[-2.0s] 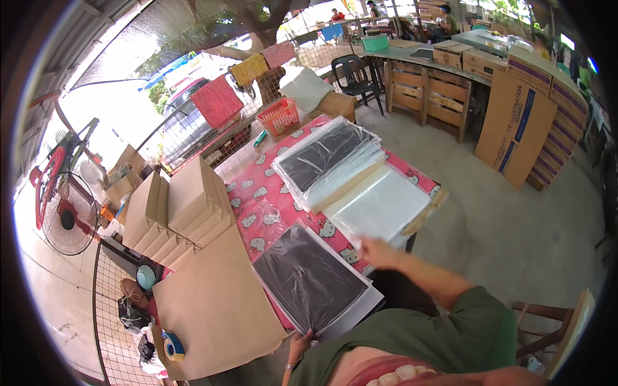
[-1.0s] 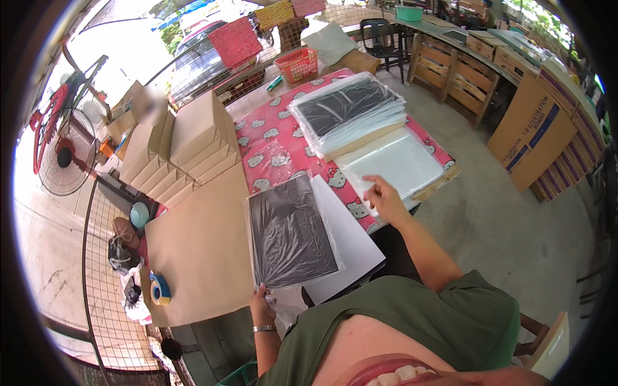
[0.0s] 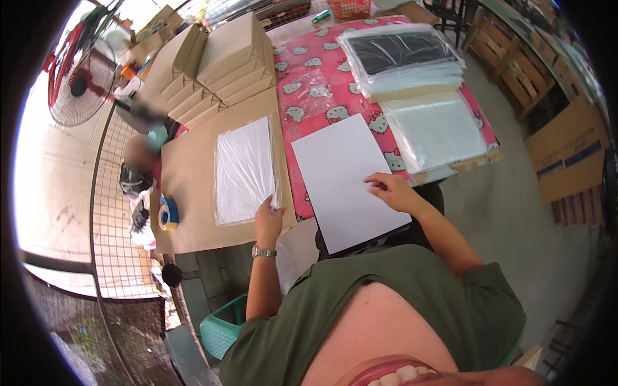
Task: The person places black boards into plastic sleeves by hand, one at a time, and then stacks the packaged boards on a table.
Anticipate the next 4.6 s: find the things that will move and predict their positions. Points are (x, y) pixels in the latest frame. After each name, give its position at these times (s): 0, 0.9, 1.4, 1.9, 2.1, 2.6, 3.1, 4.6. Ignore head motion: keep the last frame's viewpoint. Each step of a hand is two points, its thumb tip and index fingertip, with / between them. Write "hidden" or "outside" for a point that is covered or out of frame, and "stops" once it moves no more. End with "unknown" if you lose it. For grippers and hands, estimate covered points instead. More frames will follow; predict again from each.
black and white board: (348, 181) (348, 181) (348, 181) (348, 181) (348, 181) (348, 181) (351, 176) (361, 261)
clear plastic sleeve: (297, 253) (332, 204) (330, 200) (314, 206) (352, 187) (329, 156) (330, 137) (358, 268)
left hand: (284, 209)/(277, 197) (306, 177)/(312, 169) (274, 185)/(295, 174) (273, 191)/(282, 181) (304, 223)/(311, 215) (284, 157)/(289, 158) (289, 147)/(292, 150) (304, 207)/(309, 211)
right hand: (370, 192)/(367, 180) (346, 190)/(344, 198) (374, 192)/(377, 200) (372, 193)/(366, 194) (383, 139)/(376, 126) (364, 132)/(361, 121) (364, 114)/(362, 107) (395, 179)/(391, 173)

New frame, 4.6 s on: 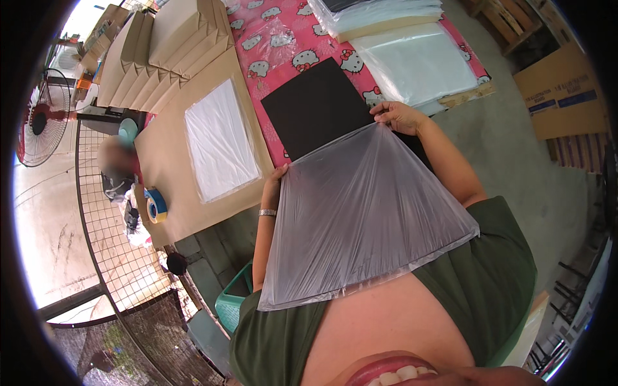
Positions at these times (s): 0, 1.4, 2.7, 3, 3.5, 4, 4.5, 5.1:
black and white board: (352, 217) (286, 89) (140, 159) (218, 140) stops
clear plastic sleeve: (352, 222) (286, 85) (139, 156) (219, 139) stops
left hand: (286, 164)/(291, 168) (300, 150)/(295, 140) (178, 194)/(173, 191) (252, 164)/(252, 166) (272, 170)/(261, 167) (283, 156)/(275, 151) (292, 163)/(286, 157) (361, 148)/(357, 119)
right hand: (378, 120)/(373, 114) (354, 123)/(355, 116) (402, 130)/(400, 127) (408, 125)/(407, 121) (404, 103)/(404, 95) (403, 97)/(402, 87) (408, 65)/(407, 64) (385, 124)/(381, 121)

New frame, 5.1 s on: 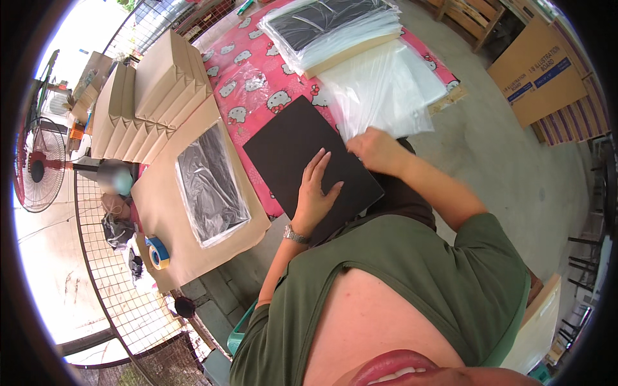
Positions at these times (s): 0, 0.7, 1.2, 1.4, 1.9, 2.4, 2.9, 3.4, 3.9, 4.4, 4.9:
clear plastic sleeve: (379, 96) (352, 195) (353, 193) (356, 198) (343, 196) (353, 199) (328, 215) (313, 223) (331, 195) (361, 182) (314, 204)
left hand: (339, 181)/(330, 154) (304, 176)/(307, 175) (306, 177)/(301, 168) (312, 177)/(304, 177) (309, 184)/(306, 180) (311, 175)/(308, 180) (269, 192)/(278, 199) (224, 224)/(236, 212) (243, 214)/(251, 198) (317, 225)/(321, 220) (240, 215)/(251, 204)
right hand: (359, 153)/(355, 151) (328, 159)/(327, 158) (324, 157)/(326, 156) (323, 171)/(324, 162) (326, 155)/(328, 154) (331, 142)/(326, 145) (340, 218)/(337, 218) (364, 213)/(357, 215) (353, 147)/(354, 154) (380, 122)/(368, 116) (365, 162)/(354, 162)

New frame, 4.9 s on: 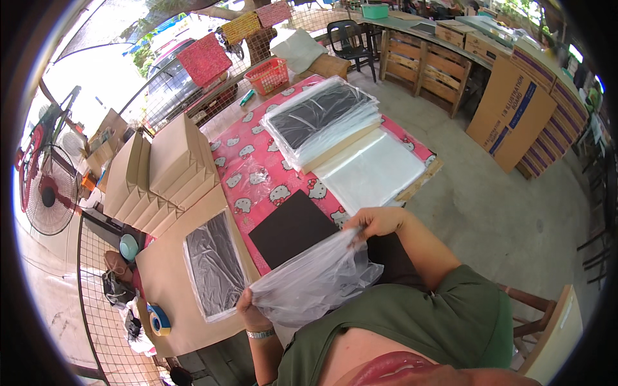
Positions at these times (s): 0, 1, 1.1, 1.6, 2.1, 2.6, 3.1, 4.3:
black and white board: (297, 235) (312, 247) (314, 246) (292, 242) (277, 282) (312, 302) (323, 304) (341, 302)
clear plastic sleeve: (314, 280) (283, 249) (284, 247) (257, 210) (280, 285) (327, 313) (325, 306) (341, 302)
left hand: (248, 290)/(258, 282) (249, 239)/(247, 237) (255, 239)/(255, 237) (221, 236)/(223, 242) (199, 301)/(204, 308) (242, 341)/(240, 336) (262, 299)/(261, 301) (279, 284)/(280, 285)
right hand: (356, 242)/(347, 243) (304, 194)/(306, 187) (306, 195)/(309, 189) (293, 161)/(296, 157) (338, 220)/(308, 178) (379, 264)/(337, 244) (344, 240)/(328, 232) (350, 239)/(344, 231)

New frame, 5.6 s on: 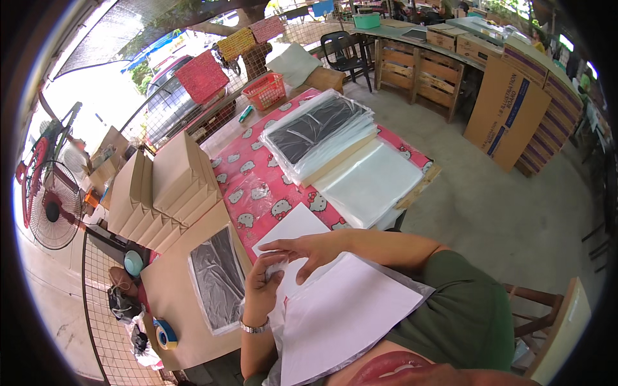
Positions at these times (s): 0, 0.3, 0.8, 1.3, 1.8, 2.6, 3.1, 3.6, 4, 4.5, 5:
black and white board: (295, 232) (295, 232) (295, 232) (295, 232) (295, 232) (295, 232) (295, 232) (299, 251) (297, 248) (259, 282) outside
clear plastic sleeve: (288, 285) (299, 284) (294, 294) (310, 265) (312, 264) (306, 255) (300, 248) (294, 243) (289, 235) (273, 235) (282, 261)
left hand: (283, 275)/(283, 259) (285, 275)/(277, 255) (273, 273)/(274, 272) (282, 296)/(286, 292) (280, 301)/(281, 295) (256, 294)/(262, 281) (253, 272)/(255, 262) (257, 256)/(258, 254) (253, 252)/(258, 253) (204, 268)/(211, 280) (201, 295)/(206, 305)
right hand: (294, 279)/(263, 251) (302, 252)/(295, 246) (288, 260)/(294, 267) (328, 198)/(330, 207) (335, 212)/(324, 210) (322, 207)/(322, 214) (330, 208)/(317, 201) (319, 218)/(312, 212) (306, 204)/(309, 201) (307, 173)/(309, 177) (324, 190)/(311, 192)

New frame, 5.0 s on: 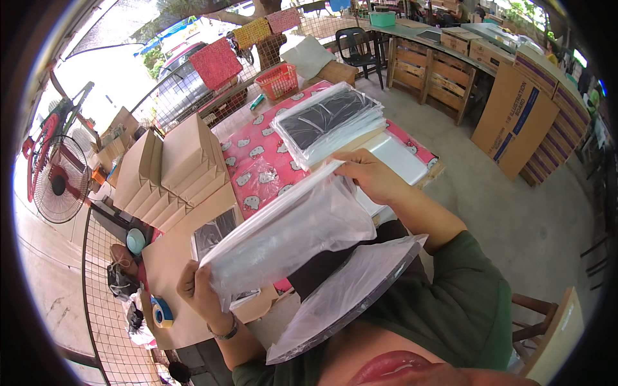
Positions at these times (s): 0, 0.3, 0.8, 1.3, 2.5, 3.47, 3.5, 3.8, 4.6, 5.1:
black and white board: (348, 294) (348, 294) (348, 294) (348, 294) (340, 301) (293, 215) (288, 212) (232, 238) (212, 259) (264, 241)
clear plastic sleeve: (348, 294) (348, 294) (348, 294) (348, 294) (340, 301) (290, 212) (285, 209) (232, 238) (212, 259) (264, 241)
black and white board: (285, 227) (273, 240) (292, 231) (322, 268) (329, 287) (255, 203) (248, 197) hidden hidden (215, 282)
clear plastic sleeve: (288, 234) (295, 263) (319, 251) (334, 286) (347, 302) (280, 177) (275, 171) hidden hidden (238, 266)
left hand: (204, 265)/(208, 277) (207, 278)/(211, 282) (258, 276)/(260, 280) (265, 280)/(273, 278) (281, 307)/(278, 296) (299, 268)/(291, 261) (298, 267)/(290, 261) (250, 272)/(242, 272) (222, 288)/(224, 287) (249, 282)/(251, 280)
right hand: (332, 170)/(319, 172) (347, 211)/(325, 201) (358, 205)/(345, 198) (348, 226)/(342, 224) (378, 270)/(355, 238) (339, 237)/(335, 227) (338, 237)/(334, 227) (295, 238)/(291, 228) (265, 248)/(269, 253) (319, 221)/(318, 219)

